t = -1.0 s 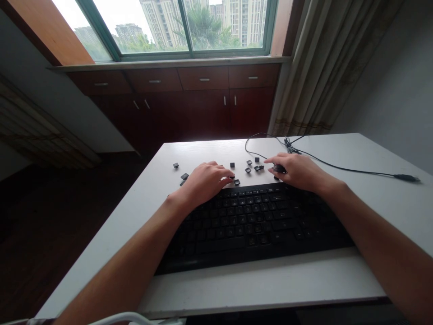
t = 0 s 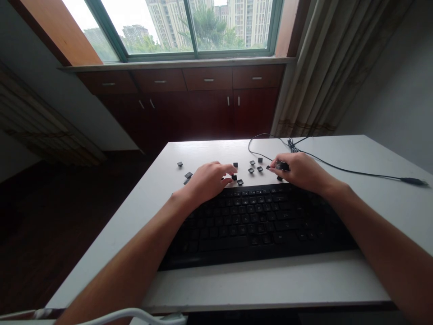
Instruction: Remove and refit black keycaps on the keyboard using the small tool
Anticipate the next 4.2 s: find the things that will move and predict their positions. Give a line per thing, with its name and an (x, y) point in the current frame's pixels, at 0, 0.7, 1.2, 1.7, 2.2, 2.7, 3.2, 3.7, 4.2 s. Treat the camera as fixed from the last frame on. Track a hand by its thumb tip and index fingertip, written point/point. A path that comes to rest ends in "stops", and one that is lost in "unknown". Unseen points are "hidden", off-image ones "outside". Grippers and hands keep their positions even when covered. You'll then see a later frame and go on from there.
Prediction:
small black-handled tool: (282, 166) (320, 170) (313, 177) (315, 179) (317, 178) (316, 177) (316, 178) (367, 153) (318, 179)
black keycap: (269, 167) (299, 180) (292, 186) (294, 187) (297, 186) (296, 187) (295, 188) hidden hidden
left hand: (232, 179)/(237, 175) (242, 177)/(242, 174) (255, 195)/(257, 193) (258, 202)/(264, 198) stops
right hand: (273, 169)/(273, 169) (303, 182)/(300, 182) (298, 186)/(293, 186) (302, 190)/(295, 187) (302, 190)/(298, 186) (301, 190)/(297, 186) (300, 192)/(297, 188) (327, 146)/(339, 169) (303, 188)/(299, 188)

